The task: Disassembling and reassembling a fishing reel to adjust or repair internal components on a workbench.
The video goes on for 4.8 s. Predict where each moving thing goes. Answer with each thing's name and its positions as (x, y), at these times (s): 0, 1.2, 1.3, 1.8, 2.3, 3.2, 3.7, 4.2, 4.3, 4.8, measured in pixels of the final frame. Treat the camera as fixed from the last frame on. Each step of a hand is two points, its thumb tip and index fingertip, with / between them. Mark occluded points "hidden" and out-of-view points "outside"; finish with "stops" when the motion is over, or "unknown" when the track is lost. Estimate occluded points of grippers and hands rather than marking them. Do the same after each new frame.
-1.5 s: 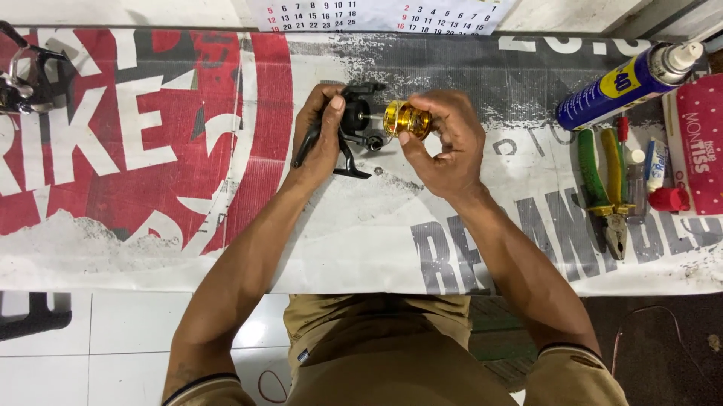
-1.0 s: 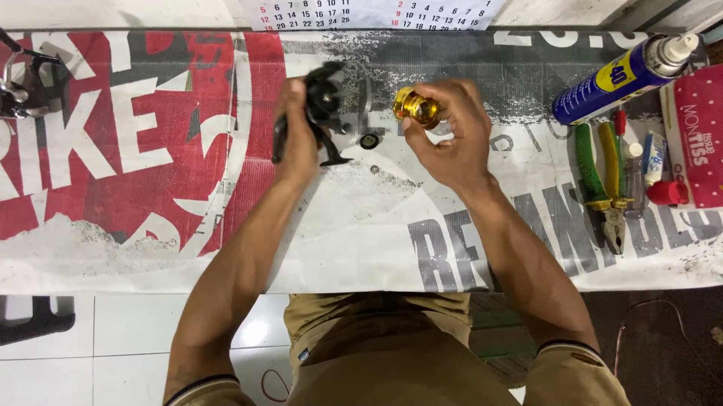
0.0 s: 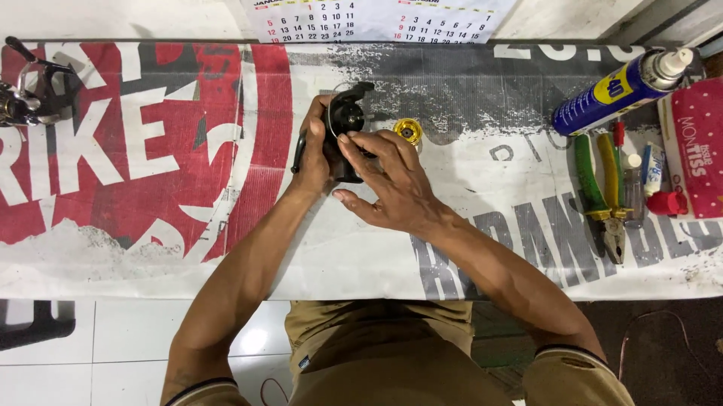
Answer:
black fishing reel body: (342, 126) (276, 97) (267, 95) (259, 94) (267, 95) (289, 105) (295, 107) (297, 108) (297, 108) (310, 118)
gold reel spool: (408, 132) (408, 132) (408, 132) (408, 132) (408, 132) (408, 132) (408, 132) (427, 124) stops
left hand: (316, 116)/(350, 103) (234, 99)/(289, 94) (218, 95)/(281, 97) (209, 98)/(272, 97) (225, 102)/(285, 94) (255, 106)/(300, 94) (265, 104)/(293, 82) (269, 105)/(302, 93) (269, 105)/(300, 86) (284, 123)/(302, 97)
right hand: (337, 190)/(337, 144) (385, 175)/(377, 178) (380, 181)/(379, 176) (389, 184)/(390, 183) (394, 169)/(386, 168) (402, 168)/(392, 164) (398, 154)/(398, 105) (415, 142)/(417, 107) (405, 156)/(408, 106) (387, 179)/(386, 178)

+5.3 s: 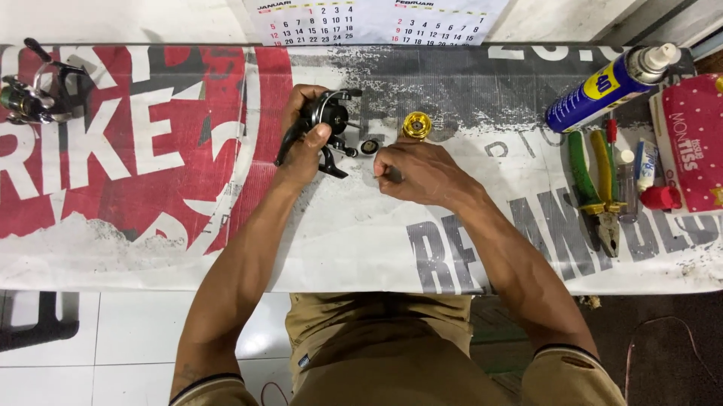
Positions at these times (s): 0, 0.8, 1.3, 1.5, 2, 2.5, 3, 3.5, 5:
black fishing reel body: (324, 122) (344, 132) (341, 131) (340, 130) (341, 133) (345, 138) (312, 112) (310, 109) (340, 128)
gold reel spool: (416, 125) (416, 125) (416, 125) (416, 125) (416, 125) (416, 125) (416, 128) (419, 119) (378, 139)
small metal washer: (376, 176) (378, 142) (376, 142) (375, 143) (374, 144) hidden hidden hidden hidden
left hand: (332, 127)/(331, 99) (346, 134)/(352, 110) (346, 135)/(350, 109) (348, 139)/(347, 110) (350, 143)/(347, 108) (352, 146)/(353, 117) (272, 101)/(318, 105) (273, 99)/(320, 99) (351, 135)/(348, 106)
right hand: (381, 184)/(383, 176) (383, 146)/(375, 128) (381, 147)/(379, 131) (379, 147)/(381, 131) (376, 150)/(382, 135) (374, 146)/(383, 131) (415, 121)/(414, 109) (410, 134)/(420, 108) (374, 156)/(394, 117)

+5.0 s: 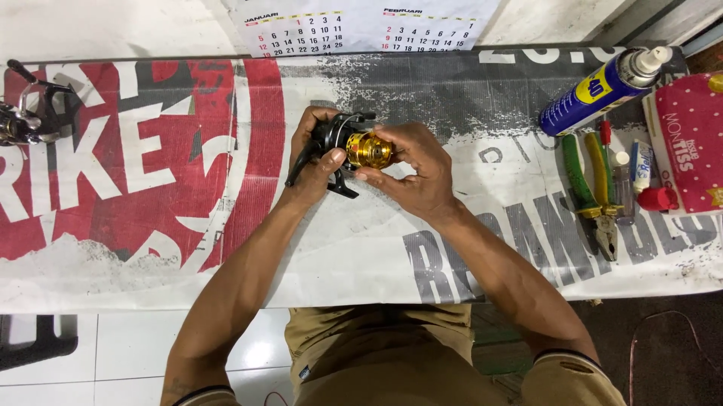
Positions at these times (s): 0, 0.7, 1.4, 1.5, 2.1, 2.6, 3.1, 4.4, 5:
gold reel spool: (369, 150) (363, 147) (358, 142) (357, 142) (377, 132) (368, 132) (365, 130) (365, 134) (367, 140)
left hand: (341, 148)/(338, 117) (338, 145)/(335, 117) (338, 150)/(320, 113) (336, 151)/(317, 113) (359, 160)/(317, 112) (361, 157)/(313, 108) (353, 153)/(319, 113) (334, 147)/(325, 114) (342, 153)/(329, 118)
right hand: (366, 167)/(384, 127) (370, 166)/(379, 150) (370, 166)/(376, 150) (367, 169)/(376, 151) (392, 138)/(392, 133) (381, 147)/(386, 137) (377, 153)/(381, 139) (371, 157)/(381, 143) (369, 162)/(382, 146)

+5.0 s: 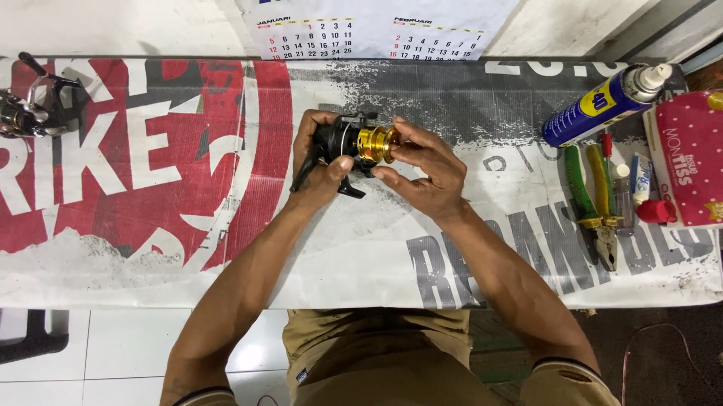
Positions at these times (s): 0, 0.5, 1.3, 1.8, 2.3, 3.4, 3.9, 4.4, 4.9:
gold reel spool: (376, 143) (379, 145) (394, 132) (391, 133) (390, 133) (366, 136) (362, 138) (371, 141) (365, 144)
left hand: (353, 156)/(339, 120) (353, 151)/(347, 124) (372, 167)/(323, 116) (374, 162)/(327, 115) (375, 162)/(327, 117) (342, 142)/(345, 125) (343, 140)/(344, 127) (362, 153)/(349, 125) (342, 135)/(358, 132)
right hand: (378, 165)/(391, 150) (384, 164)/(395, 151) (417, 129)/(412, 131) (411, 130)/(409, 135) (410, 134)/(410, 138) (376, 156)/(384, 140) (377, 158)/(370, 150) (375, 160)/(401, 123) (369, 160)/(374, 131)

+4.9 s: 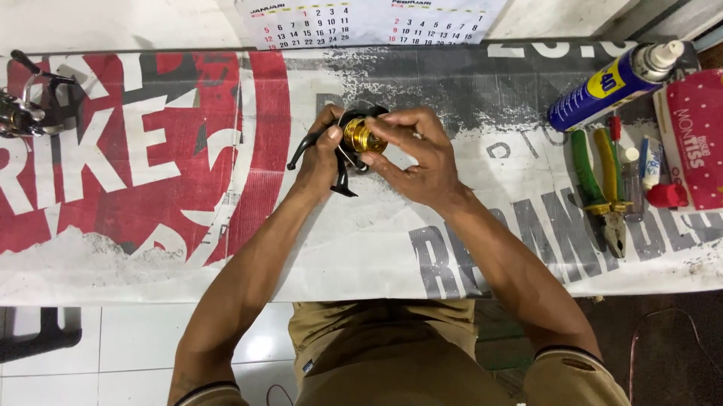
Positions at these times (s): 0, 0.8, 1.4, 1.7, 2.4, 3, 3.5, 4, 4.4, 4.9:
black fishing reel body: (341, 141) (317, 134) (331, 140) (336, 144) (327, 132) (324, 127) stops
gold reel spool: (364, 134) (323, 110) (349, 120) (359, 134) (361, 133) (358, 127) stops
round black drag knob: hidden (368, 151) (396, 125) (399, 111) (393, 114) (379, 124) (370, 124) (384, 121) (382, 123) (377, 125)
left hand: (340, 126)/(356, 122) (297, 95)/(329, 120) (310, 91)/(338, 124) (320, 91)/(349, 127) (339, 125)/(337, 122) (344, 123)/(331, 123) (344, 114)/(327, 116) (351, 117)/(336, 118) (352, 119)/(333, 117) (350, 122)/(327, 120)
right hand: (369, 151)/(373, 121) (365, 161)/(360, 145) (393, 133)/(377, 127) (393, 118)/(385, 101) (406, 115)/(393, 98) (391, 121)/(381, 109) (381, 131)/(374, 115) (395, 122)/(396, 102) (390, 126)/(386, 112) (387, 124)/(381, 113)

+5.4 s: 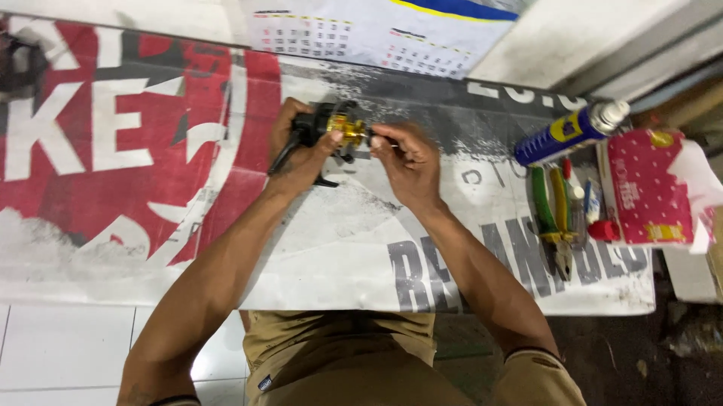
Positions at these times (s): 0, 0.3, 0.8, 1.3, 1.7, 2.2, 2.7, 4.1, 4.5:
left hand: (339, 130)/(318, 120) (331, 125)/(313, 119) (338, 130)/(317, 123) (339, 128)/(318, 123) (339, 127)/(318, 122) (340, 129)/(318, 121) (341, 130)/(319, 120) (348, 133)/(316, 117) (352, 140)/(321, 118)
right hand: (375, 140)/(374, 126) (374, 141)/(374, 125) (373, 141)/(373, 125) (372, 140)/(370, 121) (367, 143)/(369, 120) (375, 138)/(377, 115) (377, 137)/(376, 117) (367, 145)/(372, 122) (364, 150)/(369, 130)

